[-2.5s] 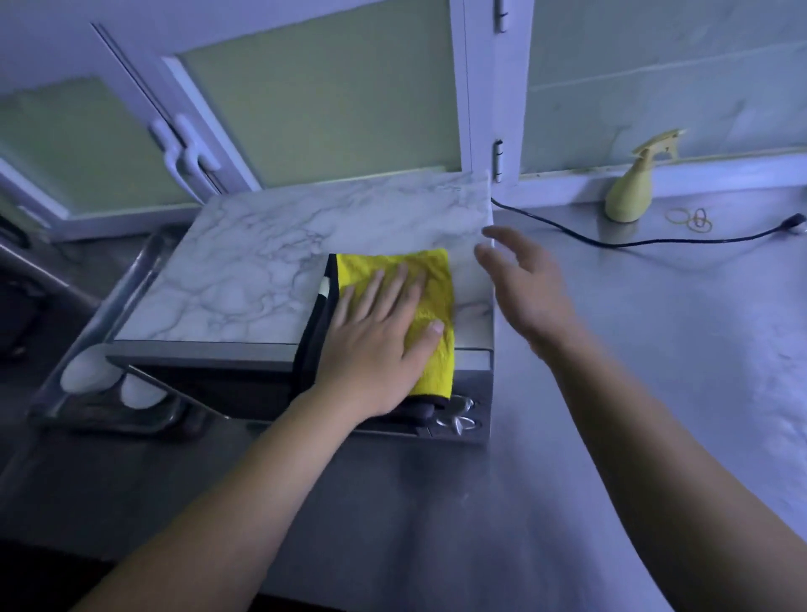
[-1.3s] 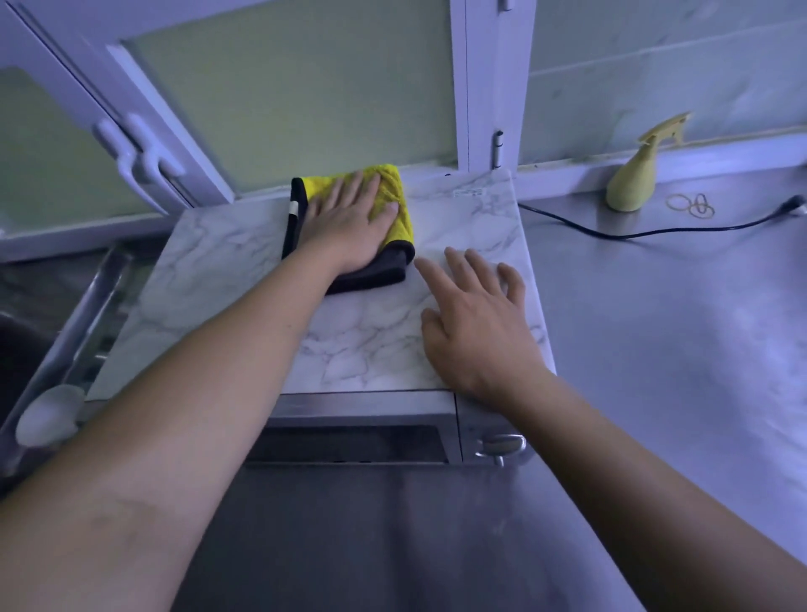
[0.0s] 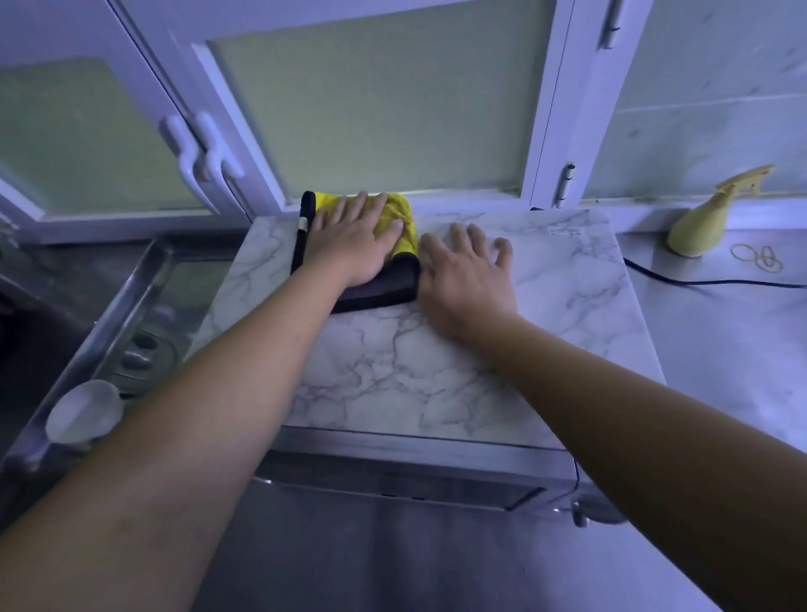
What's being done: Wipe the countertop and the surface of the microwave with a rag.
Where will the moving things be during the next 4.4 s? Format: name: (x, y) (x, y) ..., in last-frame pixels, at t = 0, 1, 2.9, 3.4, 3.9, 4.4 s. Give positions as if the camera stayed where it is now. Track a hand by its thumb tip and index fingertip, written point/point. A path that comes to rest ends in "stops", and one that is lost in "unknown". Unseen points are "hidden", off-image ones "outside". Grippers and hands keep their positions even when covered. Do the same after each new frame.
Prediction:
yellow and dark grey rag: (359, 250) (279, 261) outside outside outside (511, 539)
left hand: (398, 222)/(381, 194) (300, 231)/(276, 210) outside outside (227, 491)/(246, 489) (312, 392)/(353, 331)
right hand: (432, 262)/(429, 253) (371, 309)/(370, 272) outside/(806, 596) outside/(319, 604) outside (456, 511)/(540, 493)

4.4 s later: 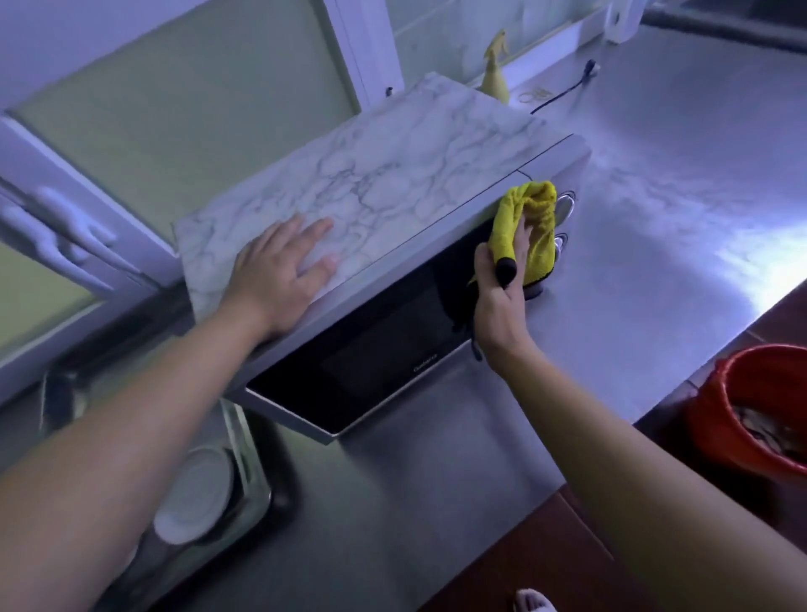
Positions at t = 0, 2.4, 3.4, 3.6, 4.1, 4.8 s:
yellow and dark grey rag: (523, 240) (267, 412) (445, 518) (472, 525) (475, 536) (525, 458)
right hand: (482, 242)/(519, 210) (216, 391)/(248, 386) (468, 541)/(462, 536) (492, 559)/(505, 561) (450, 498)/(487, 471) (516, 451)/(539, 444)

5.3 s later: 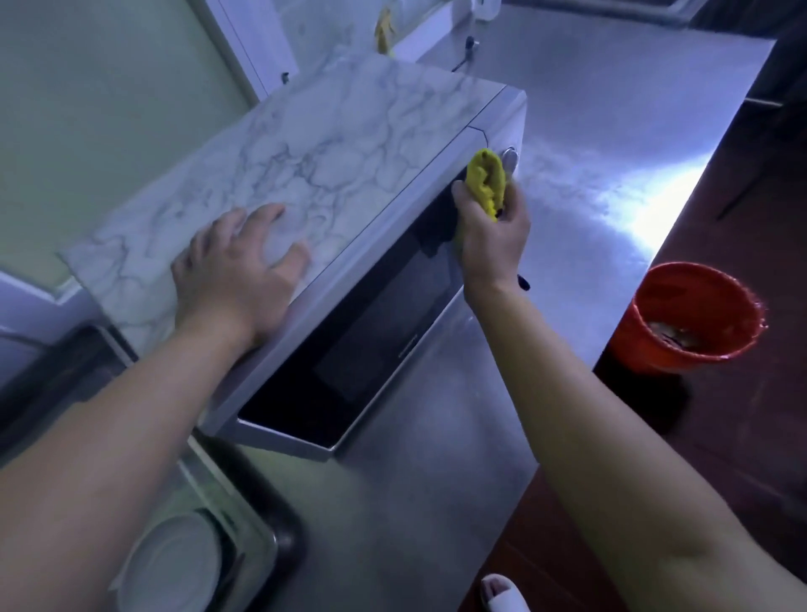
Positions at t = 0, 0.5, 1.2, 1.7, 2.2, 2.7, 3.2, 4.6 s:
yellow and dark grey rag: (487, 189) (473, 212) (334, 432) (490, 215) (474, 254) (370, 396) (320, 486) (316, 398)
right hand: (458, 189)/(471, 196) (450, 180)/(486, 186) (319, 423)/(338, 369) (460, 217)/(480, 180) (460, 229)/(477, 231) (349, 376)/(391, 360) (324, 457)/(308, 465) (271, 391)/(349, 363)

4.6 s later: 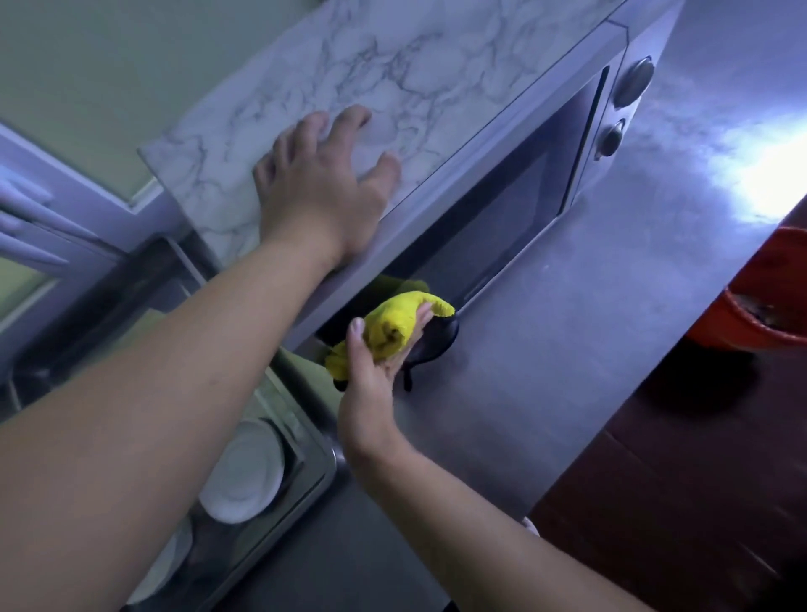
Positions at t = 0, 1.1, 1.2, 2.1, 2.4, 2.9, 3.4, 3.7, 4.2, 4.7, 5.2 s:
yellow and dark grey rag: (393, 331) (625, 324) (638, 279) (681, 20) (613, 155) (615, 228) (716, 6) (699, 46) (616, 199) (664, 243) (681, 259)
left hand: (385, 153)/(366, 116) (383, 153)/(352, 114) (394, 152)/(366, 114) (507, 41)/(475, 20) (504, 42)/(477, 20) (503, 42)/(476, 24) (504, 37)/(473, 23) (505, 39)/(474, 23) (497, 41)/(476, 21) (498, 42)/(471, 24) (498, 43)/(471, 27)
right hand: (350, 318)/(429, 298) (639, 293)/(635, 295) (647, 268)/(650, 249) (564, 87)/(616, 27) (558, 184)/(606, 150) (612, 219)/(616, 195) (669, 69)/outside (669, 76)/(689, 28) (600, 218)/(592, 197) (621, 302)/(597, 250) (632, 81)/(641, 89)

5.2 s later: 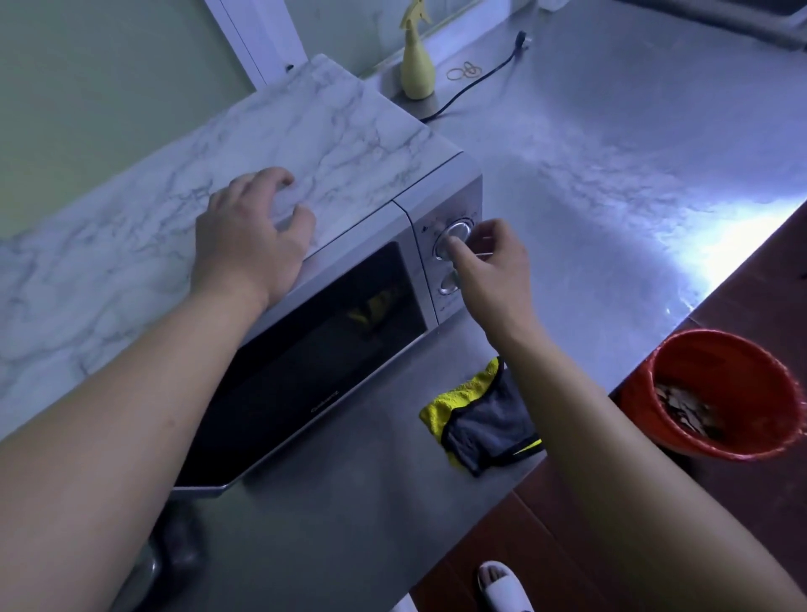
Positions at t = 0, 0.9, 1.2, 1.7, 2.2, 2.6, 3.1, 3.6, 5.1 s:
yellow and dark grey rag: (482, 419) (479, 412) (481, 397) (507, 199) (469, 308) (465, 298) (433, 255) (447, 369) (436, 321)
right hand: (446, 242)/(460, 247) (448, 406)/(466, 377) (452, 434)/(456, 385) (489, 210)/(524, 166) (459, 302)/(455, 299) (448, 301)/(457, 283) (409, 280)/(447, 242) (444, 337)/(446, 348) (412, 349)/(431, 312)

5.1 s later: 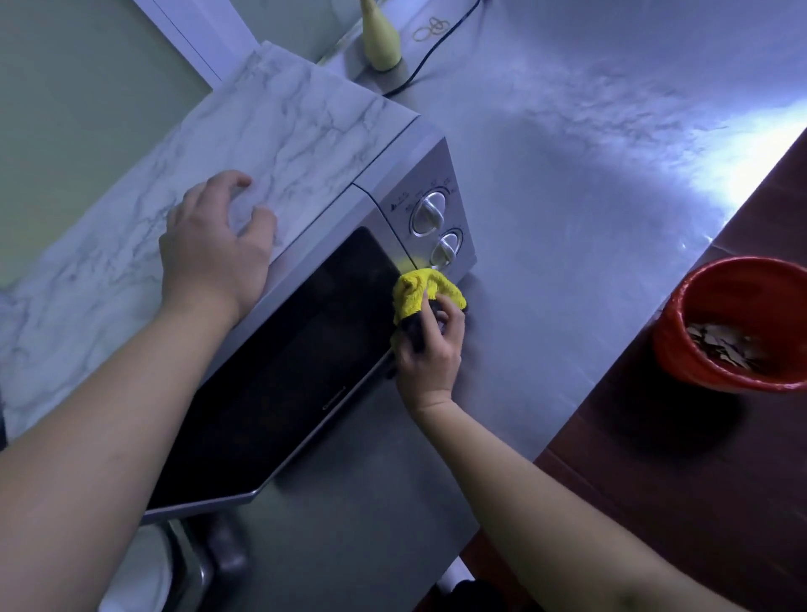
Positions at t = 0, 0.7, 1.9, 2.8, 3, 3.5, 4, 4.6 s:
yellow and dark grey rag: (425, 303) (373, 206) (459, 272) (402, 303) (408, 326) (430, 300) (497, 194) (477, 242)
right hand: (413, 334)/(425, 293) (357, 234)/(369, 195) (462, 243)/(459, 203) (416, 273)/(410, 262) (405, 295)/(405, 265) (428, 273)/(428, 245) (506, 213)/(489, 157) (492, 267)/(457, 234)

